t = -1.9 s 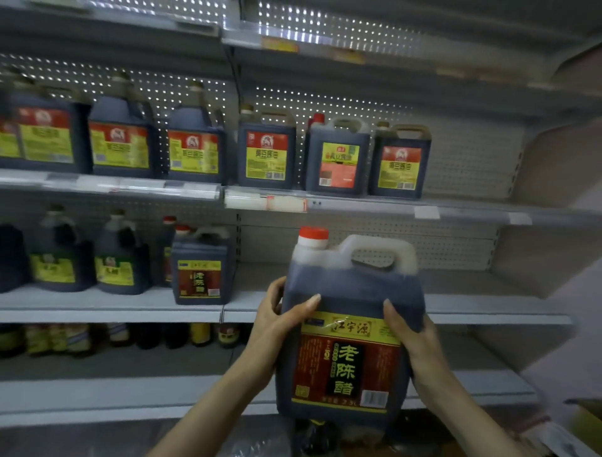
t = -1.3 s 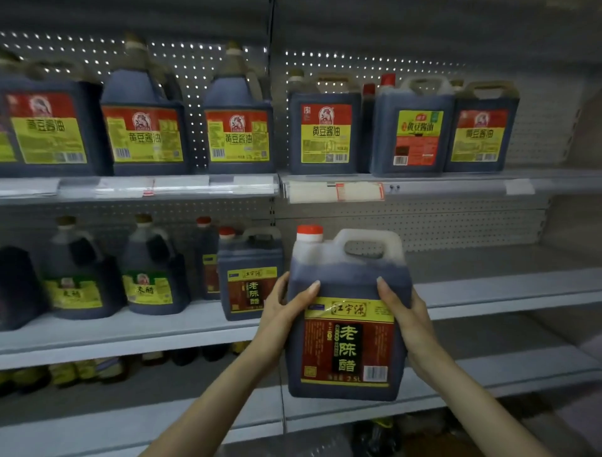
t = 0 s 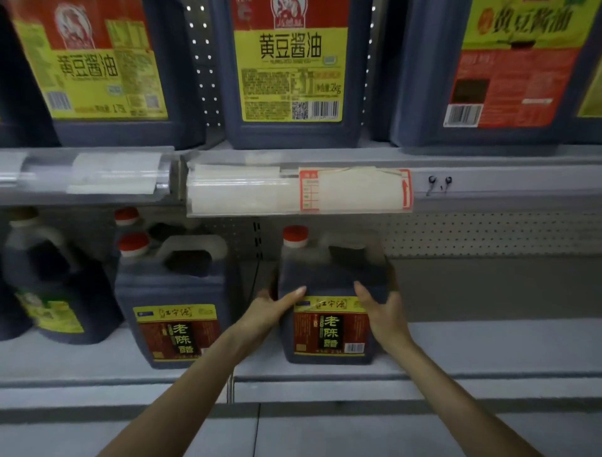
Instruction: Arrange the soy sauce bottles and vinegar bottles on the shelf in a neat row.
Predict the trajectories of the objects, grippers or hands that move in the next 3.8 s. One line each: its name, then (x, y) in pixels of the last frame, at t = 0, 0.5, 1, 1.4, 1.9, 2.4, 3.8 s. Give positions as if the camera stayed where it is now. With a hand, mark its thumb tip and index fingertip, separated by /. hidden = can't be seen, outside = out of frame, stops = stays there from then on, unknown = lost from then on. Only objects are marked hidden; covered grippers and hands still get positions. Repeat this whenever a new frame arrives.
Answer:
red-capped vinegar jug: (331, 302) (317, 282) (315, 279) (308, 281) (308, 281) (308, 281) hidden
left hand: (310, 289)/(295, 288) (288, 268)/(283, 265) (286, 275)/(278, 268) (297, 313)/(284, 264) (284, 453)/(308, 345) outside outside
right hand: (349, 279)/(357, 291) (327, 259)/(354, 235) (335, 277)/(349, 262) (385, 362)/(422, 307) outside unknown

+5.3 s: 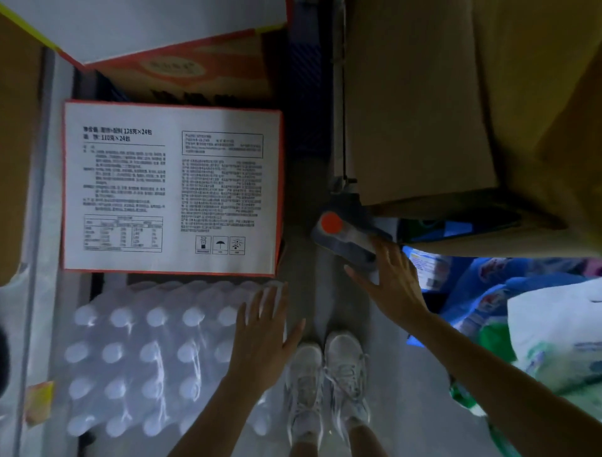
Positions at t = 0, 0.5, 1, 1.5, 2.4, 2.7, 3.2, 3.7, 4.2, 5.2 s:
red-capped vinegar jug: (350, 239) (347, 237) (341, 281) (261, 342) hidden hidden hidden hidden hidden hidden
left hand: (299, 311)/(281, 302) (304, 293)/(277, 263) (319, 312)/(279, 251) outside/(124, 226) unknown
right hand: (346, 266)/(369, 239) (345, 243)/(359, 250) (330, 286)/(369, 289) unknown

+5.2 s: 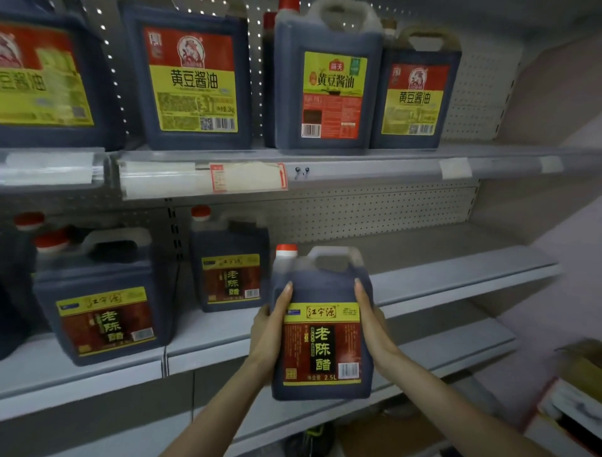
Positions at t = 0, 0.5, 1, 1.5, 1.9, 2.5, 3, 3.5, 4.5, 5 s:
red-capped vinegar jug: (323, 327) (326, 268) (326, 254) (325, 247) (327, 250) (341, 239) stops
square gold-capped soy sauce jug: (415, 92) (415, 92) (415, 92) (415, 92) (415, 92) (415, 92) (415, 92) (415, 92) (408, 99) (434, 103)
left hand: (295, 291)/(299, 304) (306, 253)/(301, 263) (309, 245)/(289, 248) (307, 241)/(293, 242) (310, 253)/(302, 255) (397, 301)/(358, 266) (542, 228)/(500, 199) (551, 103)/(528, 62) (406, 40)/(372, 59) (456, 47)/(407, 67)
right hand: (350, 285)/(335, 309) (354, 231)/(343, 245) (356, 233)/(346, 243) (355, 224)/(342, 233) (354, 240)/(343, 248) (415, 289)/(414, 270) (551, 229)/(526, 197) outside (431, 61)/(465, 51) (463, 67)/(445, 87)

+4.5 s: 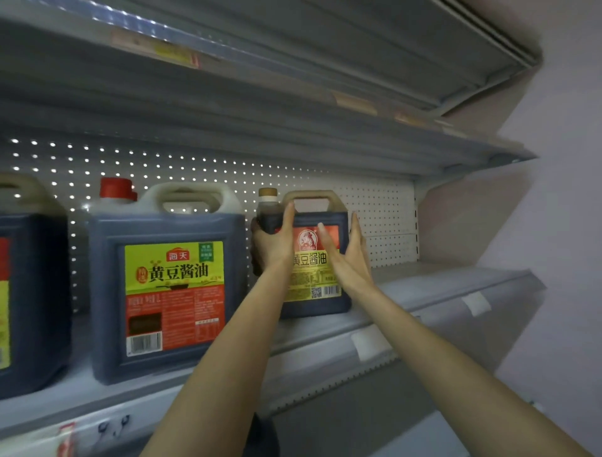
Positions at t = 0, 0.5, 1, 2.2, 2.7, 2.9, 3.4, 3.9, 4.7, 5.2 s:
square gold-capped soy sauce jug: (306, 256) (337, 255) (384, 252) (418, 249) (424, 247) stops
red-capped soy sauce jug: (169, 283) (169, 283) (169, 283) (169, 283) (169, 283) (169, 283) (169, 283) (180, 279) (283, 266) (334, 258)
left hand: (287, 204)/(262, 218) (337, 210)/(301, 223) (389, 210)/(343, 218) (416, 213)/(370, 220) (425, 228)/(377, 179) (344, 252)/(295, 180) (149, 222)/(52, 165) (155, 220)/(100, 192) (292, 243)/(231, 191) (316, 226)/(292, 194)
right hand: (313, 226)/(351, 209) (355, 221)/(345, 238) (406, 219)/(386, 235) (464, 236)/(458, 227) (415, 239)/(424, 203) (391, 255)/(388, 202) (220, 252)/(255, 179) (179, 229)/(230, 185) (291, 227)/(307, 195) (344, 232)/(342, 212)

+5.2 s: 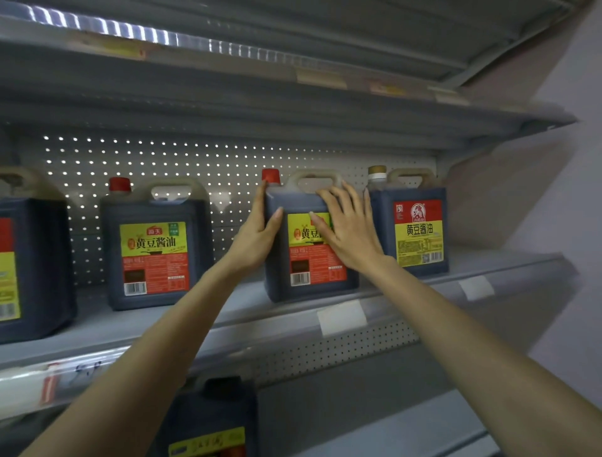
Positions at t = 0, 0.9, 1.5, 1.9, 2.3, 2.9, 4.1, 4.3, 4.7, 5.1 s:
red-capped soy sauce jug: (310, 238) (334, 238) (344, 240) (344, 241) (340, 239) (342, 239) (345, 238) (346, 238) (340, 233) (340, 233)
red-capped soy sauce jug: (157, 247) (157, 247) (157, 247) (159, 245) (156, 247) (243, 249) (250, 247) stops
left hand: (283, 207)/(263, 176) (314, 208)/(297, 176) (178, 189)/(169, 160) (194, 179)/(176, 193) (195, 180)/(172, 187) (281, 174)/(260, 186) (275, 171)/(262, 167) (271, 192)/(260, 182) (186, 214)/(188, 178) outside
right hand: (310, 212)/(320, 192) (340, 211)/(346, 187) (273, 211)/(294, 178) (295, 212)/(302, 186) (296, 210)/(303, 186) (300, 208)/(308, 185) (301, 207)/(311, 186) (304, 219)/(317, 191) (247, 234)/(274, 192) (115, 283)/(171, 209)

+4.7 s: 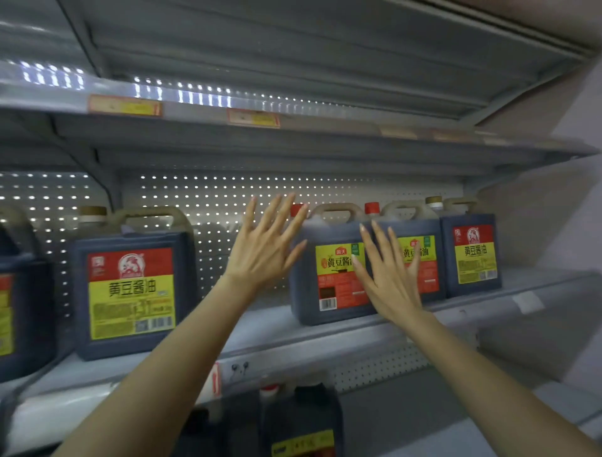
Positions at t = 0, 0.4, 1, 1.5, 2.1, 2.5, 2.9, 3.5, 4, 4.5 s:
square gold-capped soy sauce jug: (134, 285) (134, 285) (134, 285) (134, 284) (133, 284) (142, 283) (154, 282) (174, 281) (206, 279) (238, 275)
tapered gold-capped soy sauce jug: (21, 297) (21, 297) (21, 297) outside outside outside outside (69, 289) (105, 287) (141, 283)
left hand: (299, 242)/(292, 212) (195, 300)/(183, 243) outside outside outside outside outside (68, 234)/(52, 251) (102, 234)/(86, 240) (140, 232)/(127, 232)
right hand: (354, 258)/(365, 223) (300, 297)/(314, 240) (16, 284)/(58, 220) (51, 268)/(107, 226) (59, 270)/(112, 233) (80, 266)/(126, 220) (98, 255)/(138, 201) (118, 252)/(169, 204) (161, 250)/(194, 204) (195, 246)/(226, 202)

